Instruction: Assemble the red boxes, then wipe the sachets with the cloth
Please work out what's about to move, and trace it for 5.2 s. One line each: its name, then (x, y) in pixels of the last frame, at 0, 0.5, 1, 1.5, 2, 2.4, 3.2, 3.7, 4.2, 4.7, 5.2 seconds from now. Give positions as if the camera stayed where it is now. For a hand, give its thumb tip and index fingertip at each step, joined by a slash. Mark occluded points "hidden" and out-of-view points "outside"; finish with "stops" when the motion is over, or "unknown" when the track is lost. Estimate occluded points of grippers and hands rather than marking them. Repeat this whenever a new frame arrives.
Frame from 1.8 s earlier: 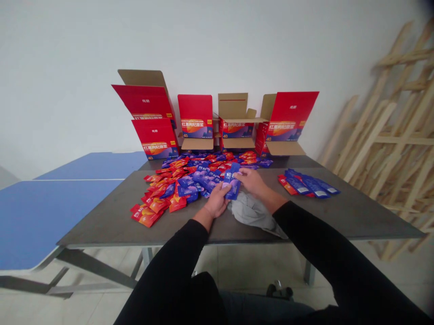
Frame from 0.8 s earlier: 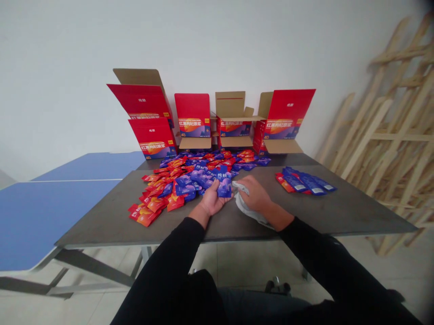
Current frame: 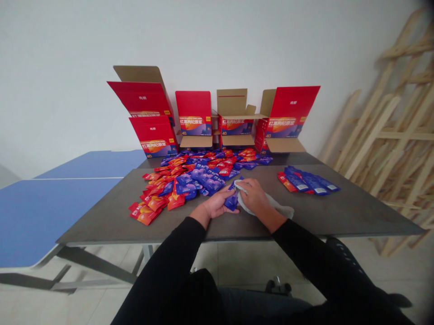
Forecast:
blue sachet: (232, 198) (232, 191) (227, 194) (233, 193) (225, 187) (230, 194) (224, 187) (225, 188) (229, 187) (232, 199) (228, 195)
left hand: (235, 190)/(239, 185) (229, 184)/(237, 187) (229, 184)/(236, 189) (236, 194)/(238, 192) (224, 182)/(232, 179) (230, 188)/(234, 184) (226, 182)/(224, 182) (228, 183)/(223, 179) (229, 182)/(227, 183) (233, 188)/(236, 188) (226, 181)/(235, 188)
right hand: (242, 190)/(234, 185) (249, 182)/(244, 177) (231, 197)/(223, 194) (245, 182)/(241, 176) (236, 194)/(229, 191) (240, 190)/(232, 186) (249, 182)/(244, 177) (241, 192)/(235, 188) (233, 201)/(226, 201) (241, 190)/(234, 186) (240, 192)/(232, 188)

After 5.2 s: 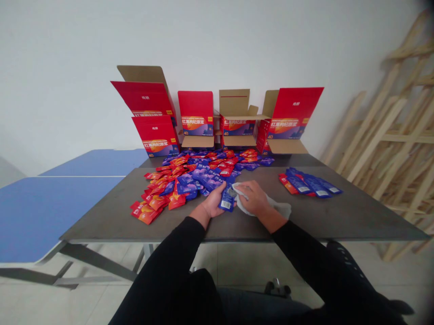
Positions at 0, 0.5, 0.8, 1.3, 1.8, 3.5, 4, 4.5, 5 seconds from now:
grey cloth: (262, 201) (256, 200) (263, 201) (264, 200) (261, 205) (248, 208) stops
blue sachet: (229, 196) (229, 193) (230, 201) (229, 195) (225, 185) (302, 181) stops
red sachet: hidden hidden hidden hidden hidden hidden hidden (231, 173) (229, 182)
left hand: (227, 182)/(236, 188) (227, 179)/(240, 187) (233, 185)/(239, 192) (230, 185)/(238, 188) (222, 176)/(229, 177) (243, 198)/(243, 192) (243, 199)/(243, 193) (242, 198)/(242, 192) (231, 184)/(232, 181)
right hand: (240, 193)/(233, 188) (231, 204)/(223, 203) (240, 192)/(232, 187) (247, 187)/(242, 183) (230, 192)/(230, 195) (251, 176)/(253, 180) (224, 167)/(228, 173) (229, 170)/(236, 174) (234, 189)/(237, 197)

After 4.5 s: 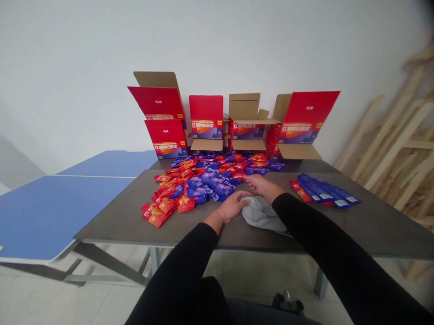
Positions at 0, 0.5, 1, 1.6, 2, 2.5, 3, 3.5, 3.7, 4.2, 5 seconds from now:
grey cloth: (260, 214) (260, 214) (273, 211) (272, 210) (277, 209) (281, 206) (273, 208) (275, 208) (278, 205) (276, 204) (271, 209)
red sachet: (241, 178) (240, 187) (230, 183) (238, 185) (241, 197) (245, 202) (236, 191) (238, 204) (241, 200) (237, 192) (238, 191)
left hand: (254, 204)/(253, 198) (243, 189)/(244, 186) (230, 185)/(230, 176) (236, 185)/(242, 185) (241, 191)/(245, 190) (244, 194)/(248, 195) (234, 184)/(244, 190) (241, 189)/(247, 196) (241, 190)/(248, 197) (239, 188)/(239, 187) (237, 186)/(245, 187)
right hand: (239, 175)/(246, 179) (245, 195)/(248, 202) (252, 196)/(249, 193) (244, 208)/(235, 206) (250, 201)/(242, 194) (259, 191)/(253, 184) (246, 205)/(238, 199) (247, 200)/(240, 192) (255, 191)/(250, 184) (259, 188)/(255, 181) (245, 209)/(236, 206)

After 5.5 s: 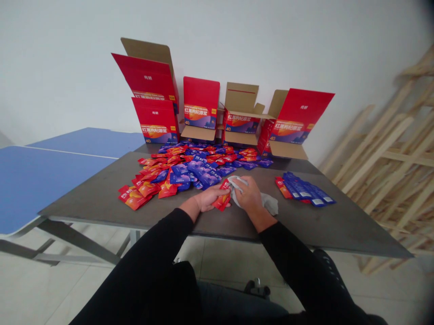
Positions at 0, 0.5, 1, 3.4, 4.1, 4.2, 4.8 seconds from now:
grey cloth: (255, 198) (249, 200) (247, 199) (242, 197) stops
red sachet: (223, 194) (217, 186) (219, 193) (320, 194) (317, 192) stops
left hand: (232, 189)/(234, 186) (216, 173)/(228, 179) (225, 176)/(231, 186) (231, 187)/(234, 186) stops
right hand: (237, 187)/(230, 181) (230, 195)/(223, 188) (228, 193)/(220, 187) (281, 175)/(278, 178) (226, 175)/(216, 171) (226, 175)/(216, 171) (237, 171)/(234, 170)

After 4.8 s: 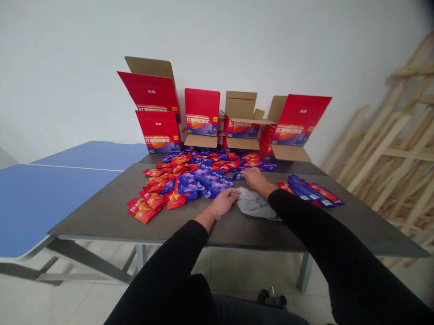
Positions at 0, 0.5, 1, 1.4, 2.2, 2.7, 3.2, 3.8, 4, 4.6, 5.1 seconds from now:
grey cloth: (255, 204) (255, 204) (255, 204) (270, 206) (260, 205) (268, 201) (264, 200) (259, 202) (262, 201) (268, 200) (266, 199)
blue sachet: (239, 176) (243, 170) (235, 191) (230, 188) (234, 184) (237, 199) (230, 193) (230, 200) (232, 201) (234, 195) (234, 185)
left hand: (238, 196)/(240, 195) (232, 186)/(237, 190) (236, 189)/(233, 187) (233, 188)/(232, 183) (231, 183)/(242, 190) (236, 188)/(244, 196) (227, 182)/(239, 189) (236, 189)/(239, 195) (237, 190)/(239, 198) (235, 191)/(238, 196) (237, 189)/(233, 183)
right hand: (243, 177)/(239, 176) (249, 175)/(243, 173) (243, 194)/(239, 183) (244, 200)/(244, 189) (236, 207)/(230, 200) (247, 193)/(242, 183) (246, 197)/(240, 190) (238, 204)/(229, 199) (242, 198)/(235, 191) (252, 188)/(249, 180) (251, 191)/(248, 183)

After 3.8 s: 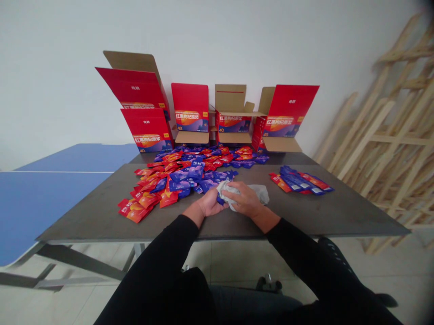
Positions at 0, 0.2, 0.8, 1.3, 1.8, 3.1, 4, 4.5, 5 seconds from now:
grey cloth: (244, 194) (247, 192) (255, 191) (252, 190) (244, 197) (246, 194) (250, 194) (255, 192) (256, 197)
blue sachet: (222, 194) (224, 195) (225, 189) (224, 180) (222, 177) (220, 184) (223, 194) (223, 188) (225, 181)
left hand: (227, 184)/(230, 189) (228, 184)/(230, 192) (226, 185)/(229, 190) (227, 183)/(224, 178) (222, 176)/(223, 175) (217, 175)/(228, 178) (225, 181)/(231, 188) (222, 181)/(232, 183) (224, 183)/(221, 172)
right hand: (229, 198)/(221, 193) (233, 192)/(226, 185) (244, 182)/(240, 174) (242, 184)/(239, 177) (229, 203)/(220, 198) (233, 196)/(225, 190) (234, 192)/(228, 183) (242, 184)/(238, 175) (235, 187)/(231, 183)

